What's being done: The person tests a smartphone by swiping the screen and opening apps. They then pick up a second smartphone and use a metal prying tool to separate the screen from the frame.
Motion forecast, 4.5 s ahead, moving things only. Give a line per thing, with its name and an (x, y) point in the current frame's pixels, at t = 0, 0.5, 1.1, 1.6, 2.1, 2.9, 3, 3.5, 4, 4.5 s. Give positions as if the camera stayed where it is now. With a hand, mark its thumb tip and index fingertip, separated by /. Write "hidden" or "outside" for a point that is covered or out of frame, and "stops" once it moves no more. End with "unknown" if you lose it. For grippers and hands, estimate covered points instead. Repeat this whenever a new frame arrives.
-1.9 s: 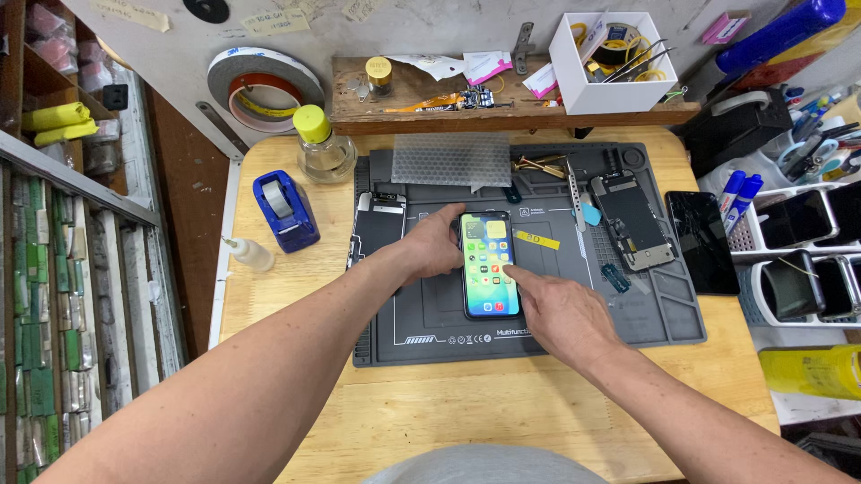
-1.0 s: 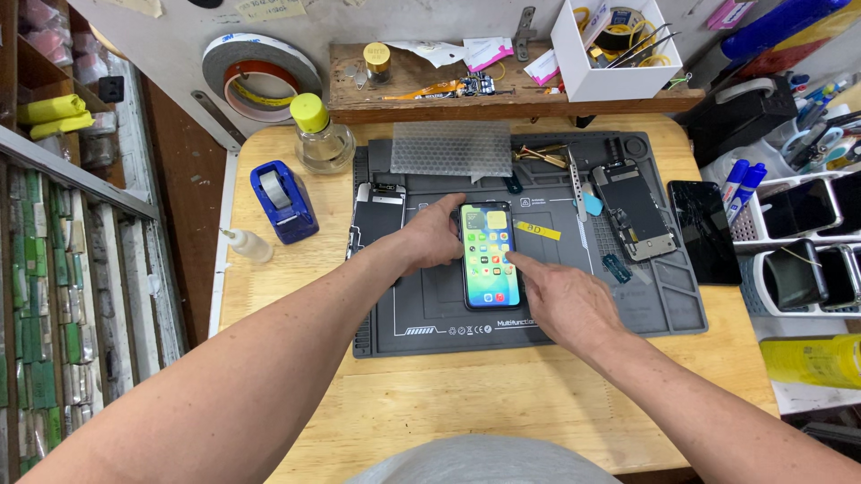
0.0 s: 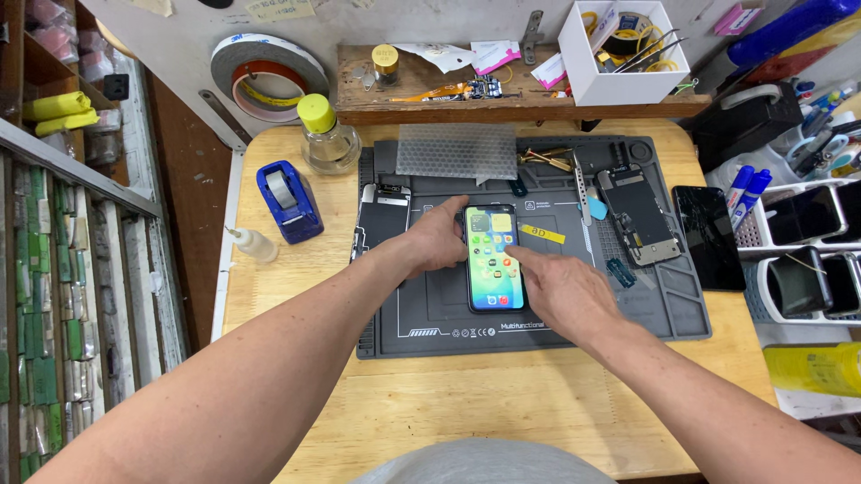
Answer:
right hand: (524, 271)/(507, 250) (512, 255)/(496, 233) (499, 245)/(480, 231) (515, 255)/(499, 234) (502, 272)/(483, 252) (513, 264)/(498, 248) (509, 263)/(491, 247) (515, 290)/(493, 271) (514, 305)/(493, 286) (517, 310)/(495, 294)

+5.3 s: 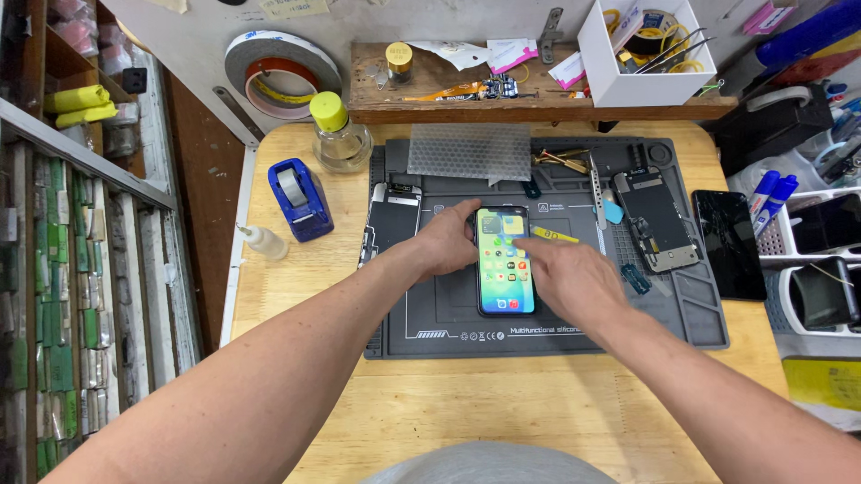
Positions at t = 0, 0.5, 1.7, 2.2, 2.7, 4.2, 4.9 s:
right hand: (534, 261)/(518, 243) (520, 227)/(502, 212) (518, 298)/(498, 283) (544, 302)/(524, 281) (528, 235)/(514, 223) (508, 301)/(540, 261) (507, 302)/(541, 257)

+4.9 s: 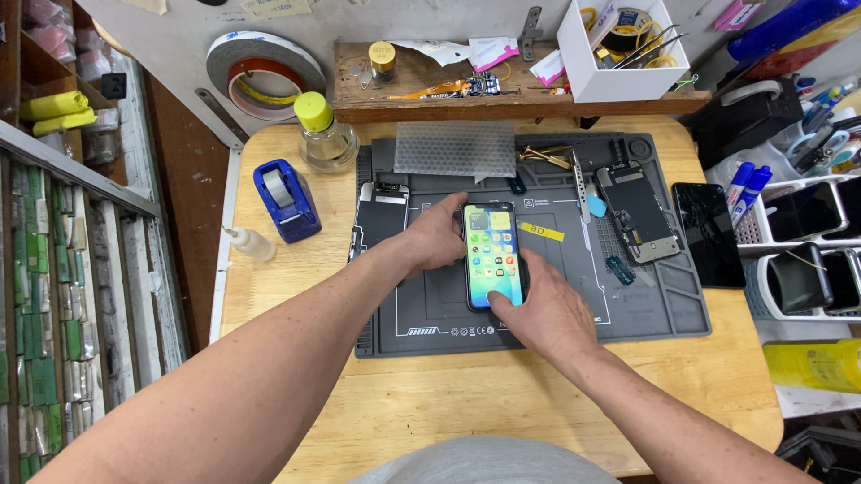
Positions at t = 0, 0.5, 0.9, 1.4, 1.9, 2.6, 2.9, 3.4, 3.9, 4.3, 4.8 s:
right hand: (494, 295)/(526, 250) (492, 299)/(526, 250) (510, 313)/(520, 270) (516, 317)/(523, 266) (502, 273)/(515, 229) (500, 306)/(525, 248) (495, 308)/(525, 248) (528, 271)/(531, 243) (516, 235)/(514, 203) (514, 261)/(521, 258) (495, 325)/(493, 296)

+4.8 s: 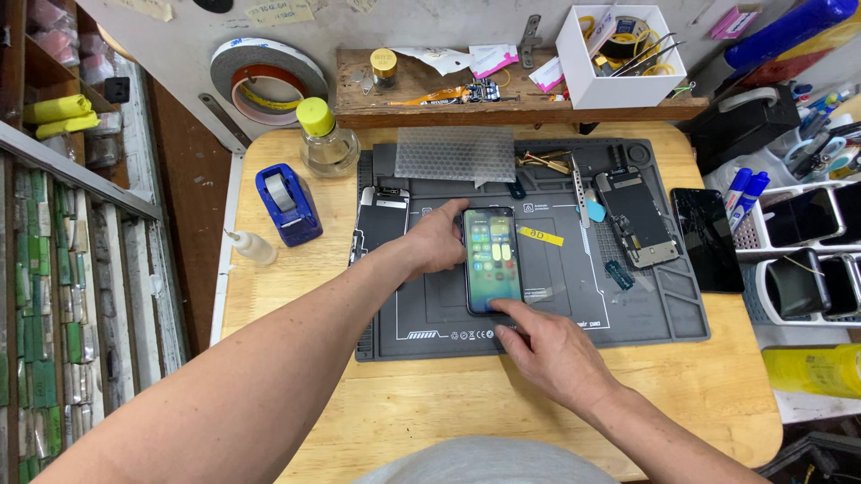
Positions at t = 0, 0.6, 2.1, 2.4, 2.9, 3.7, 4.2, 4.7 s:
right hand: (495, 329)/(493, 300) (514, 265)/(517, 235) (502, 318)/(507, 276) (493, 318)/(493, 276) (475, 272)/(478, 237) (500, 314)/(533, 260) (495, 316)/(531, 262) (502, 321)/(527, 259)

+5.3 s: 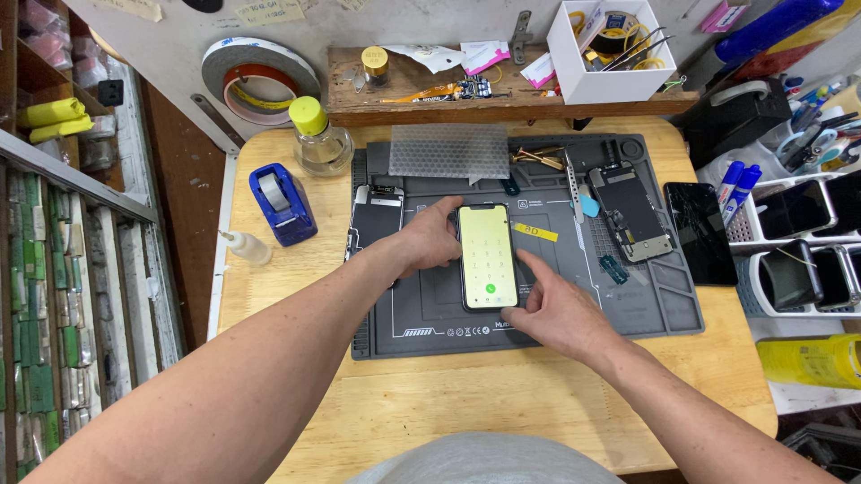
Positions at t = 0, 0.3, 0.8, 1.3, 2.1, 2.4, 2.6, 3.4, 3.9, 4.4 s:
right hand: (506, 318)/(525, 252) (508, 289)/(528, 242) (503, 234)/(505, 196) (515, 291)/(525, 298) (508, 265)/(509, 234) (507, 236)/(506, 201) (513, 256)/(515, 246) (519, 279)/(522, 245) (502, 261)/(495, 233) (486, 277)/(478, 252)

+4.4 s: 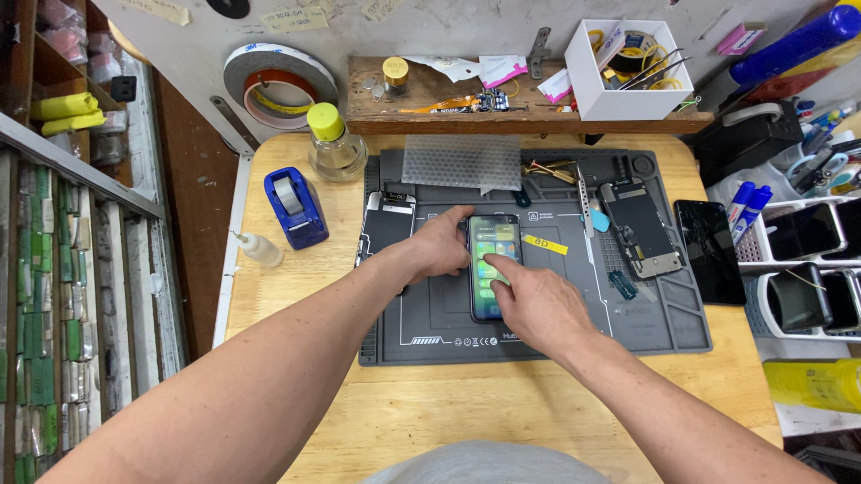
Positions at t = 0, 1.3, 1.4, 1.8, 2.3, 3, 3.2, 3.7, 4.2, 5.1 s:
left hand: (466, 266)/(473, 212) (468, 267)/(472, 210) (467, 267)/(472, 211) (467, 264)/(471, 209) (467, 267)/(471, 211) (468, 266)/(472, 211) (469, 265)/(473, 211) (472, 259)/(470, 218) (474, 242)/(489, 242) (472, 221)/(486, 224)
right hand: (494, 286)/(486, 261) (496, 289)/(488, 253) (495, 291)/(485, 257) (500, 317)/(527, 248) (488, 304)/(500, 253) (511, 298)/(527, 259) (507, 302)/(527, 261) (486, 328)/(526, 259) (494, 303)/(528, 243) (513, 307)/(544, 253)

